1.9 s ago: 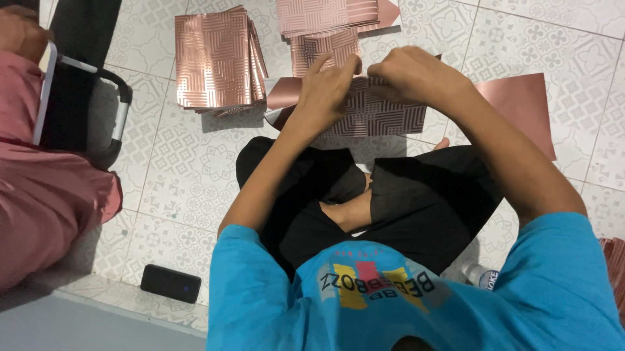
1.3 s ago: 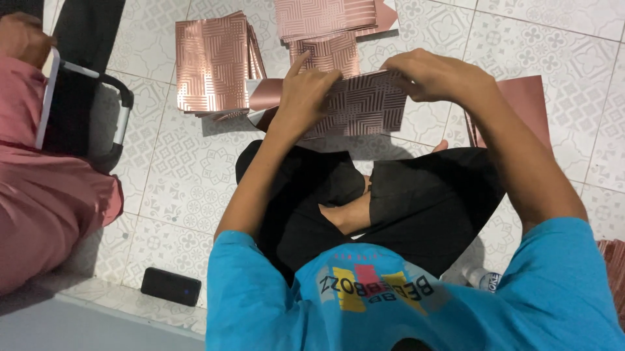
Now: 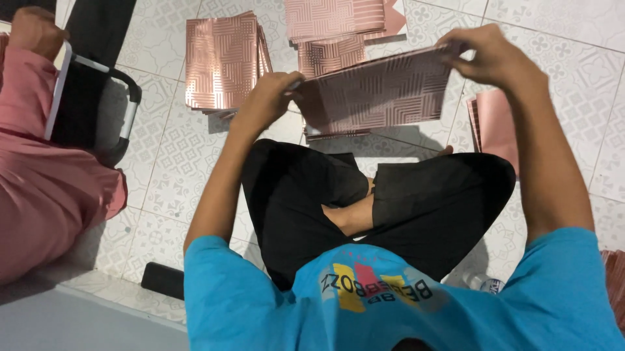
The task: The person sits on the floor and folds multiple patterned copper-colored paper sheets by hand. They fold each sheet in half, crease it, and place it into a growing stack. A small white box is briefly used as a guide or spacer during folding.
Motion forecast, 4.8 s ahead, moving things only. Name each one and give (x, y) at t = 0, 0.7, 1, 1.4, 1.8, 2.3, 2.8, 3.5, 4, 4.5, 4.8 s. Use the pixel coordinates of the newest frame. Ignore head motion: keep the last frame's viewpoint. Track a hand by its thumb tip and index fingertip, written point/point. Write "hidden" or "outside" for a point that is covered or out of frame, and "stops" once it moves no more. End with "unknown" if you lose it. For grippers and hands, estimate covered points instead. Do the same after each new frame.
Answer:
patterned copper paper bag: (373, 94) (347, 69) (334, 81) (323, 68) (339, 76) (353, 98) (356, 107) (341, 102) (351, 98) (367, 90) (366, 65)
left hand: (293, 95)/(300, 90) (252, 108)/(283, 91) (262, 113)/(280, 108) (316, 88)/(284, 76) (333, 87)/(335, 65) (332, 97)/(343, 84) (333, 98)/(343, 81) (315, 88)/(319, 80) (307, 95)/(298, 85) (290, 76)/(297, 48) (339, 62)/(311, 4)
right hand: (444, 62)/(439, 49) (420, 58)/(433, 40) (400, 92)/(415, 77) (382, 110)/(404, 91) (350, 101)/(366, 67) (370, 87)/(370, 84) (365, 95)/(382, 84) (398, 84)/(390, 75) (412, 68)/(420, 62) (435, 57)/(451, 61) (430, 16)/outside

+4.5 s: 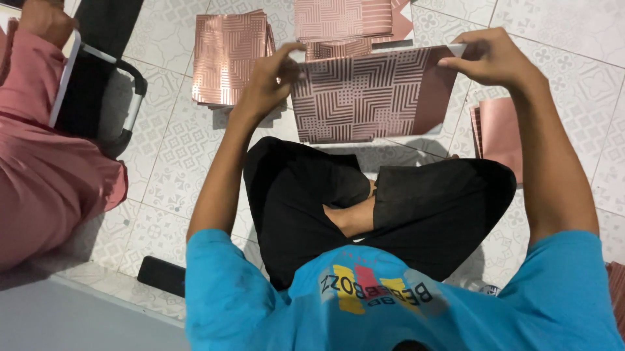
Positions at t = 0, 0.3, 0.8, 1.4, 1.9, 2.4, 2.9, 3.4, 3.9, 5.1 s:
patterned copper paper bag: (373, 94) (373, 69) (357, 72) (352, 63) (354, 65) (353, 65) (354, 66) (355, 68) (352, 66) (344, 63)
left hand: (298, 77)/(306, 50) (347, 65)/(322, 7) (377, 99)/(364, 58) (355, 104)/(336, 70) (333, 103)/(336, 87) (331, 82)/(343, 71) (351, 106)/(343, 85) (342, 105)/(344, 102) (355, 106)/(350, 100) (328, 70)/(332, 46)
right hand: (441, 65)/(456, 69) (439, 24)/outside (361, 11)/(369, 19) (372, 107)/(360, 90) (361, 109)/(337, 95) (377, 93)/(361, 68) (364, 99)/(370, 82) (366, 104)/(365, 99) (359, 98)/(365, 96) (393, 72)/(380, 73)

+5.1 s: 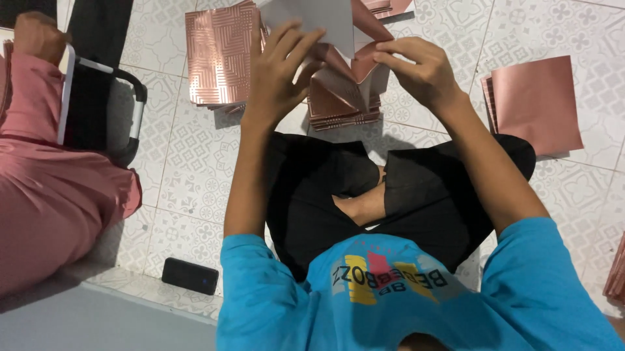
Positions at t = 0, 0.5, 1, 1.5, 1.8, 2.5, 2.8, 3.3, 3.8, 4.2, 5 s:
patterned copper paper bag: (337, 49) (344, 50) (344, 45) (343, 43) (344, 43) (345, 39) (346, 45) (351, 39) (358, 33) (352, 37) (363, 48)
left hand: (322, 58)/(322, 32) (342, 71)/(344, 53) (340, 70)/(344, 51) (337, 64)/(338, 61) (341, 62)/(338, 64) (333, 62)/(336, 74) (338, 67)/(335, 73) (368, 76)/(338, 88) (325, 52)/(329, 65) (313, 39)/(314, 51) (358, 83)/(355, 74)
right hand: (390, 53)/(376, 55) (364, 84)/(370, 62) (354, 74)/(355, 60) (350, 69)/(350, 65) (350, 70)/(348, 67) (347, 71)/(345, 68) (373, 74)/(374, 71) (377, 68)/(373, 70) (353, 79)/(353, 65) (380, 69)/(370, 46) (375, 54)/(369, 66)

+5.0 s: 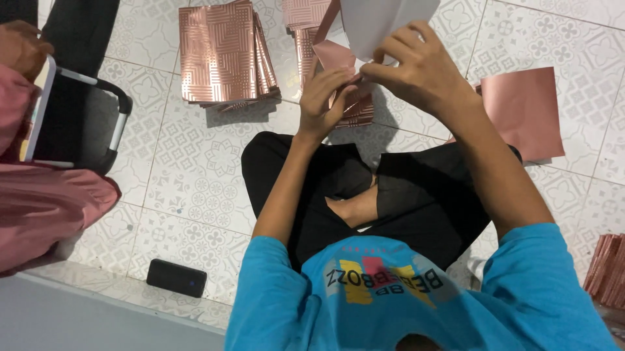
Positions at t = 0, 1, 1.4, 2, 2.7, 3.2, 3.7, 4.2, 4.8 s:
patterned copper paper bag: (363, 51) (373, 44) (371, 50) (369, 61) (357, 46) (347, 57) stops
left hand: (356, 86)/(355, 76) (333, 87)/(337, 88) (340, 84)/(340, 92) (313, 77)/(321, 62) (343, 77)/(334, 61) (329, 87)/(325, 81) (318, 71)/(326, 65) (341, 98)/(330, 86) (330, 100)/(338, 95)
right hand: (375, 58)/(369, 69) (350, 90)/(343, 79) (375, 61)/(382, 69) (405, 109)/(389, 56) (360, 75)/(347, 70) (353, 100)/(334, 83) (375, 81)/(355, 53) (359, 96)/(361, 82) (360, 94)/(362, 92)

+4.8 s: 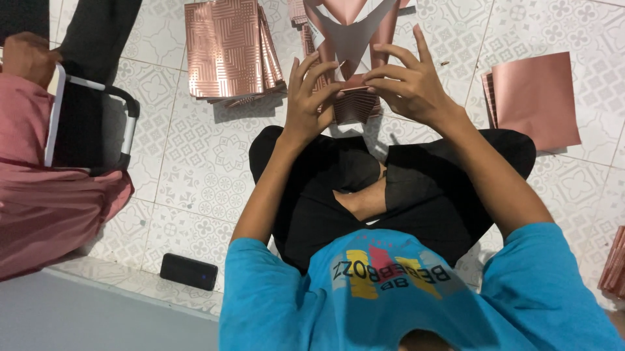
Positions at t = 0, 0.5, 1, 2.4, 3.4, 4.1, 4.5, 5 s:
left hand: (335, 92)/(342, 88) (346, 88)/(349, 85) (342, 93)/(343, 90) (327, 74)/(327, 51) (317, 76)/(326, 59) (325, 76)/(326, 75) (325, 70)/(319, 78) (341, 66)/(333, 70)
right hand: (365, 85)/(367, 83) (350, 86)/(350, 85) (348, 90)/(347, 84) (392, 51)/(384, 56) (335, 75)/(336, 70) (337, 76)/(340, 78) (336, 75)/(338, 76) (369, 86)/(365, 90)

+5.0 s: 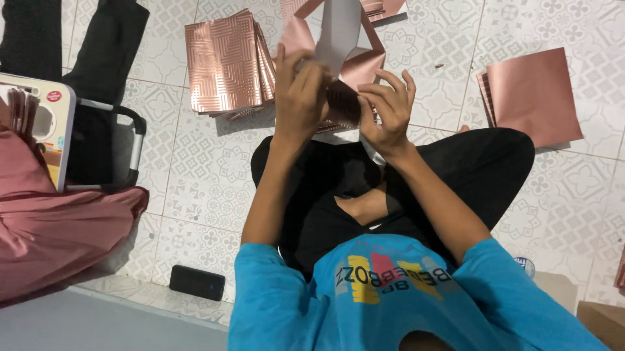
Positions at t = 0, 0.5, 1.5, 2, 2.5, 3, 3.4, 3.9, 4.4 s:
patterned copper paper bag: (337, 57) (333, 37) (362, 44) (359, 44) (355, 42) (353, 43) (352, 44) (355, 51) (331, 70)
left hand: (334, 76)/(326, 80) (330, 62)/(322, 64) (349, 81)/(336, 67) (348, 79)/(347, 78) (345, 75)/(346, 75) (333, 79)/(333, 81) (330, 81)/(325, 86) (337, 92)/(316, 68) (361, 95)/(355, 53)
right hand: (362, 94)/(359, 97) (338, 79)/(338, 83) (361, 68)/(355, 60) (360, 64)/(363, 62) (362, 65)/(356, 69) (346, 75)/(347, 70) (355, 64)/(360, 61) (361, 57)/(375, 58) (372, 54)/(380, 37)

